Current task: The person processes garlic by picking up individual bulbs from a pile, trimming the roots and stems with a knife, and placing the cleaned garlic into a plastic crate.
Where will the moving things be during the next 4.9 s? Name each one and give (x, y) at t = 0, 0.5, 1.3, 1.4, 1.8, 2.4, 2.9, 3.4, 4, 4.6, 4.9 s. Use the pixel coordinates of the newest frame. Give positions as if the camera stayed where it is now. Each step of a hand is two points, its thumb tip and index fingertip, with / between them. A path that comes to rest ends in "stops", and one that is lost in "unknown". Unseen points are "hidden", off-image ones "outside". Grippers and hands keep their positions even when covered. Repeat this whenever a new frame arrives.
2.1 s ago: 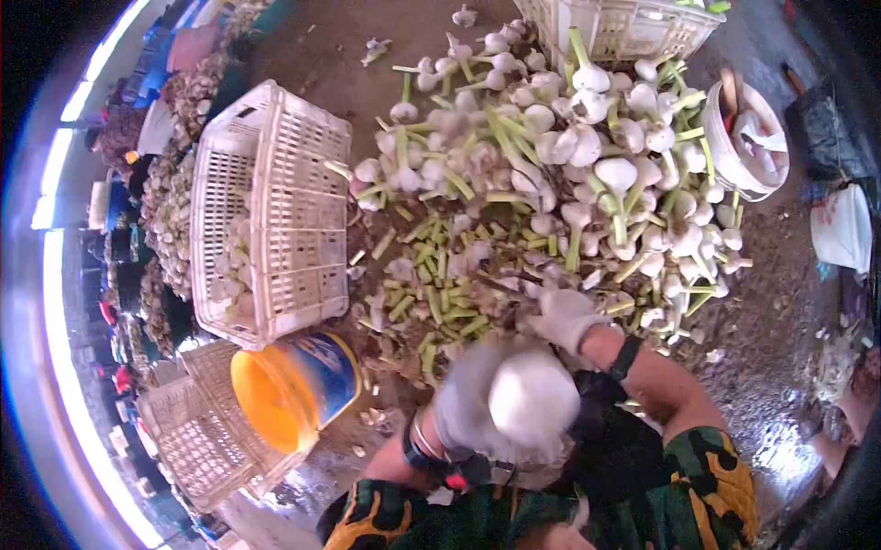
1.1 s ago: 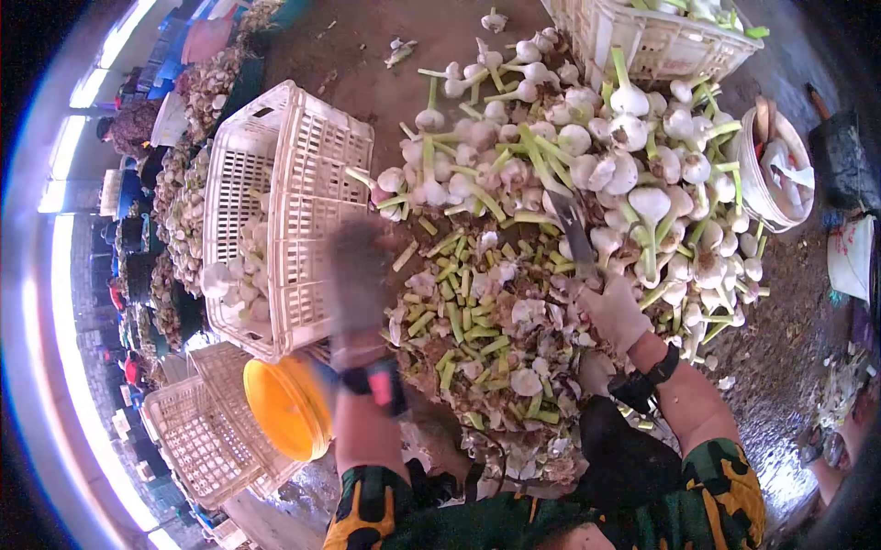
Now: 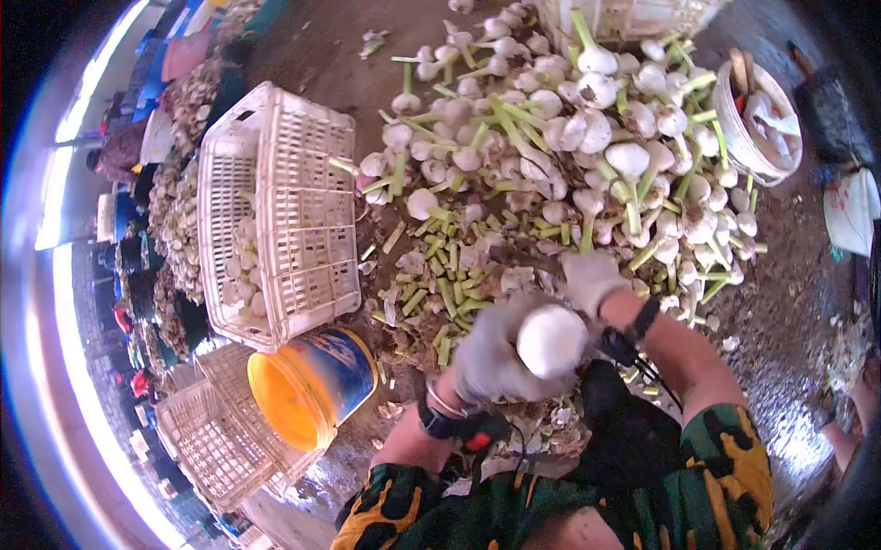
broad-bladed knife: (530, 261) (532, 202) (532, 203) (532, 202) (478, 265) (495, 275) (511, 224) (530, 199) (534, 203) (541, 197) (510, 193)
white garlic bulb: (552, 341) (496, 279) hidden hidden hidden hidden hidden hidden hidden hidden hidden
white garlic bulb: (423, 205) (423, 205) (427, 205) (429, 210) (474, 248) (523, 352) (492, 292) (235, 252) hidden hidden hidden
pinkish garlic bulb: (366, 181) (366, 181) (366, 181) (366, 181) (366, 181) (366, 181) (366, 181) (366, 181) (345, 178) (372, 184) (482, 242)
left hand: (555, 369)/(547, 298) (518, 291)/(488, 249) (429, 215)/(425, 212) (433, 219)/(431, 213) (490, 278)/(487, 255) (543, 406)/(520, 315) (485, 275)/(499, 263) (296, 209)/(258, 190) (343, 174)/(340, 168) (384, 182)/(372, 177) (483, 244)/(473, 229)
right hand: (549, 287)/(562, 269) (524, 282)/(515, 259) (534, 247)/(539, 245) (535, 249)/(541, 246) (525, 282)/(529, 259) (521, 302)/(525, 283) (519, 276)/(522, 253) (536, 249)/(547, 244) (539, 244)/(546, 243) (539, 237)/(548, 231) (505, 246)/(512, 231)

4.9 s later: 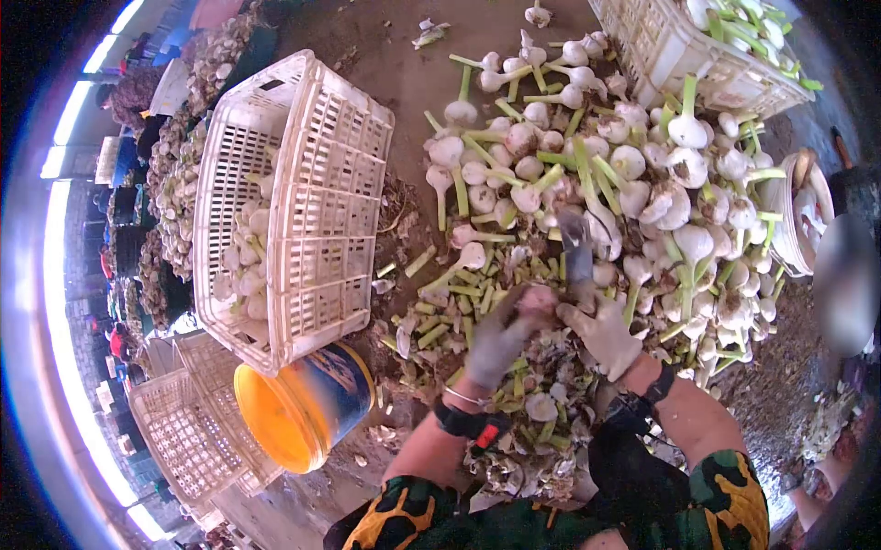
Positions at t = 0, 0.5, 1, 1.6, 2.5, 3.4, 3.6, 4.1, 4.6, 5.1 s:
broad-bladed knife: (577, 254) (554, 376) (572, 364) (599, 324) (604, 300) (564, 340) (621, 295) (572, 338) (601, 310) (617, 278)
pinkish garlic bulb: (537, 302) (556, 357) (592, 508) (560, 388) hidden hidden hidden hidden hidden hidden
small white garlic bulb: (472, 256) (472, 256) (472, 256) (472, 256) (460, 263) (589, 440) (587, 393) (525, 395) (259, 408) hidden
left hand: (542, 309)/(527, 284) (569, 392)/(562, 352) (600, 494)/(602, 440) (553, 363)/(566, 359) (463, 282)/(446, 262) (592, 472)/(597, 415) (586, 420)/(590, 366) (530, 408)/(537, 361) (267, 404)/(236, 387) (461, 225)/(441, 224)
right hand: (564, 314)/(568, 293) (589, 403)/(602, 375) (583, 388)/(597, 352) (588, 378)/(583, 363) (600, 346)/(606, 331) (573, 361)/(587, 345) (600, 363)/(585, 349) (574, 377)/(585, 352) (593, 357)/(592, 346) (606, 328)/(606, 324)

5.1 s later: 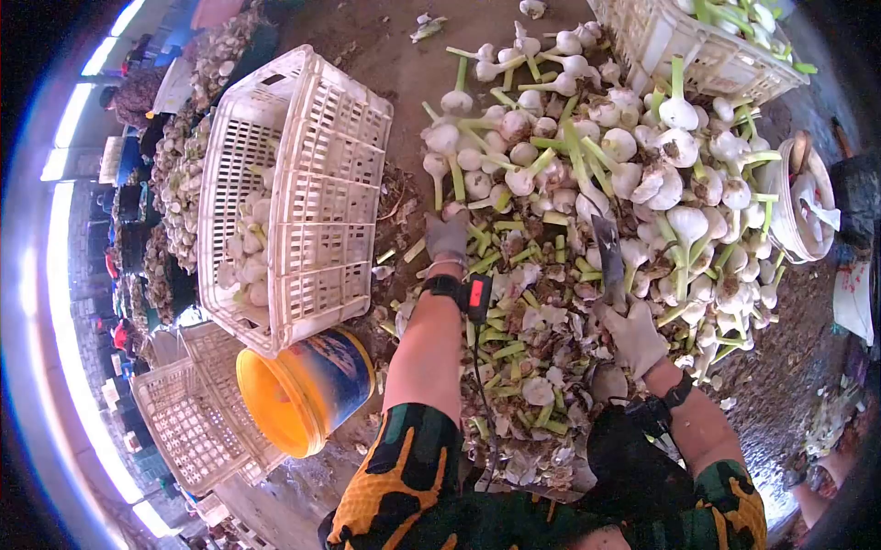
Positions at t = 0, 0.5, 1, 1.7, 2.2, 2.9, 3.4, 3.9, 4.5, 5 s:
broad-bladed knife: (610, 258) (533, 303) (558, 301) (598, 297) (590, 285) (613, 247) (536, 322) (540, 317) (582, 289) (592, 255)
small purple-streaked garlic bulb: (453, 212) (538, 292) (605, 435) (513, 349) hidden hidden hidden hidden hidden hidden
white garlic bulb: (435, 165) (435, 165) (435, 165) (435, 165) (435, 165) (445, 197) (536, 300) (592, 446) (532, 342) (246, 241)
left hand: (459, 210)/(439, 211) (545, 315)/(535, 285) (592, 446)/(592, 388) (517, 341)/(513, 328) (242, 379)/(212, 372) (449, 211)/(445, 203) (547, 341)/(538, 296) (587, 481)/(607, 407) (520, 327)/(534, 309) (421, 198)/(422, 189)
right hand: (600, 308)/(601, 305) (576, 332)/(585, 311) (572, 358)/(579, 326) (580, 359)/(577, 342) (575, 328)/(577, 328) (599, 295)/(602, 287) (584, 341)/(592, 321) (568, 345)/(574, 320) (586, 347)/(590, 306) (588, 302)/(589, 291)

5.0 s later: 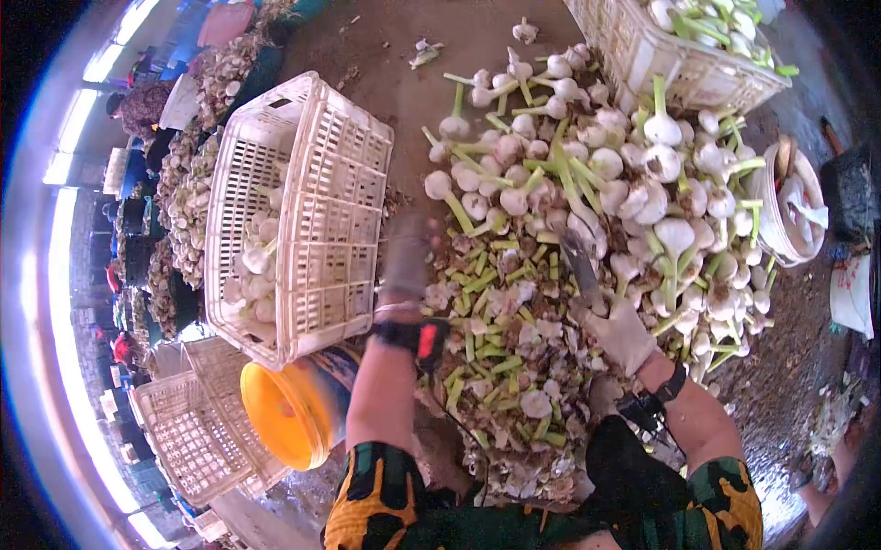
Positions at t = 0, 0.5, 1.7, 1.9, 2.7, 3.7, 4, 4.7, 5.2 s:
broad-bladed knife: (582, 269) (566, 272) (606, 259) (582, 274) (611, 268) (637, 275) (640, 287) (600, 358) (610, 437)
white slotted plastic crate: (296, 220) (296, 220) (296, 220) (296, 220) (297, 220) (331, 208) stops
white garlic bulb: (438, 184) (478, 238) (580, 373) (556, 356) hidden hidden hidden hidden hidden
white garlic bulb: hidden hidden hidden hidden hidden hidden (590, 338) (596, 404) (629, 407)
left hand: (421, 219)/(421, 211) (474, 267)/(477, 251) (572, 390)/(550, 315) (538, 332)/(542, 308) (301, 254)/(288, 259) (534, 219)/(520, 179) (601, 362)/(584, 313) (615, 425)/(604, 393) (633, 458)/(628, 386)
right hand: (579, 313)/(580, 304) (564, 297)/(570, 282) (584, 323)/(564, 327) (567, 336)/(559, 318) (608, 320)/(609, 316) (620, 323)/(620, 315) (606, 338)/(603, 325) (615, 398)/(628, 375) (643, 443)/(664, 420)

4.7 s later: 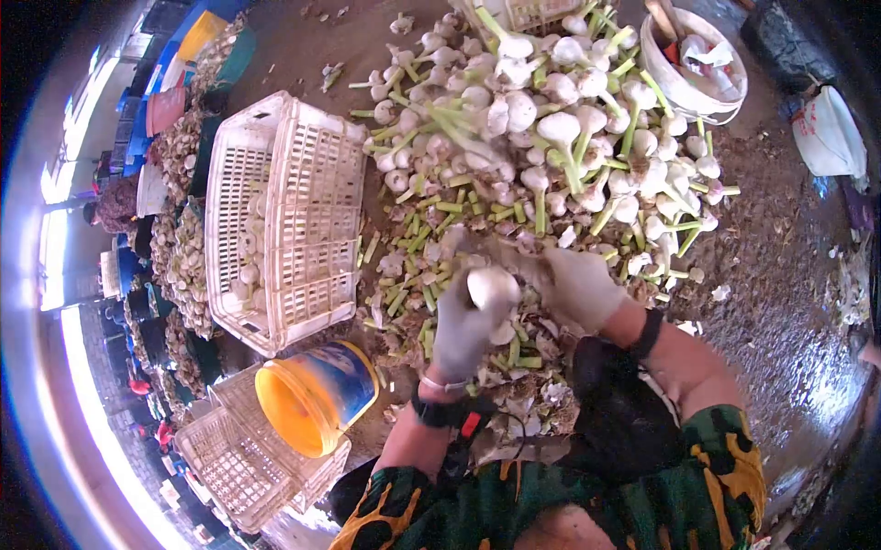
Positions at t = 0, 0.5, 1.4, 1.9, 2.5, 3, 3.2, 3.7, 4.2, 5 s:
broad-bladed knife: (515, 258) (505, 310) (527, 256) (593, 178) (571, 169) (494, 273) (492, 279) (542, 179) (521, 233) (493, 233)
white garlic bulb: (491, 287) (514, 276) (486, 290) hidden hidden hidden hidden hidden hidden hidden
white garlic bulb: hidden hidden hidden hidden (444, 143) (484, 252) (481, 255) (516, 276) (455, 260) hidden
white garlic bulb: hidden hidden hidden hidden hidden (478, 151) (478, 151) (478, 151) (478, 151) (481, 232)
left hand: (516, 302)/(503, 278) (541, 328)/(512, 260) (471, 266)/(478, 254) (444, 167)/(423, 146) (451, 178)/(453, 171) (497, 281)/(494, 260) (499, 279)/(495, 262) (542, 304)/(505, 241) (430, 236)/(443, 221) (482, 251)/(485, 230)
right hand: (546, 292)/(553, 267) (557, 315)/(561, 281) (533, 282)/(541, 254) (579, 222)/(580, 227) (566, 212)/(570, 208) (552, 288)/(554, 262) (551, 286)/(549, 262) (533, 241)/(519, 242) (543, 262)/(550, 238) (525, 255)/(529, 233)

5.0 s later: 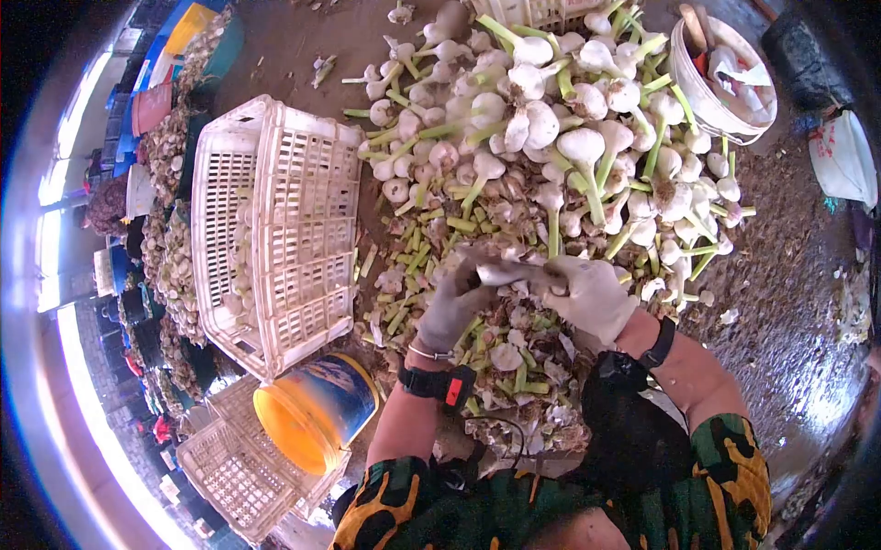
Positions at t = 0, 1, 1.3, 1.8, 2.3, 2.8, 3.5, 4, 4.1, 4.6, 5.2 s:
broad-bladed knife: (507, 268) (604, 219) (552, 274) (587, 210) (514, 261) (529, 266) (550, 273) (631, 179) (640, 177) (622, 155) (532, 320)
white garlic bulb: (496, 274) (559, 330) (521, 334) hidden hidden hidden hidden hidden hidden hidden hidden
white garlic bulb: (489, 165) (489, 165) (489, 165) (489, 165) (521, 247) (582, 392) (525, 310) hidden hidden hidden hidden
large white garlic bulb: (533, 125) (533, 125) (533, 125) (533, 125) (533, 125) (533, 125) (533, 125) (533, 125) (537, 119) (559, 240) (539, 286)
left hand: (495, 290)/(497, 262) (543, 343)/(505, 291) (514, 303)/(514, 285) (486, 200)/(461, 166) (523, 279)/(528, 251) (582, 417)/(593, 357) (522, 290)/(528, 280) (557, 159)/(496, 124) (569, 128)/(505, 120) (586, 268)/(541, 200) (561, 336)/(537, 285)
right hand: (542, 295)/(546, 268) (563, 306)/(546, 293) (564, 296)/(574, 279) (581, 261)/(584, 254) (557, 282)/(568, 258) (574, 322)/(588, 309) (563, 303)/(573, 279) (609, 229)/(605, 226) (615, 224)/(611, 223) (592, 217)/(580, 205) (587, 335)/(595, 308)

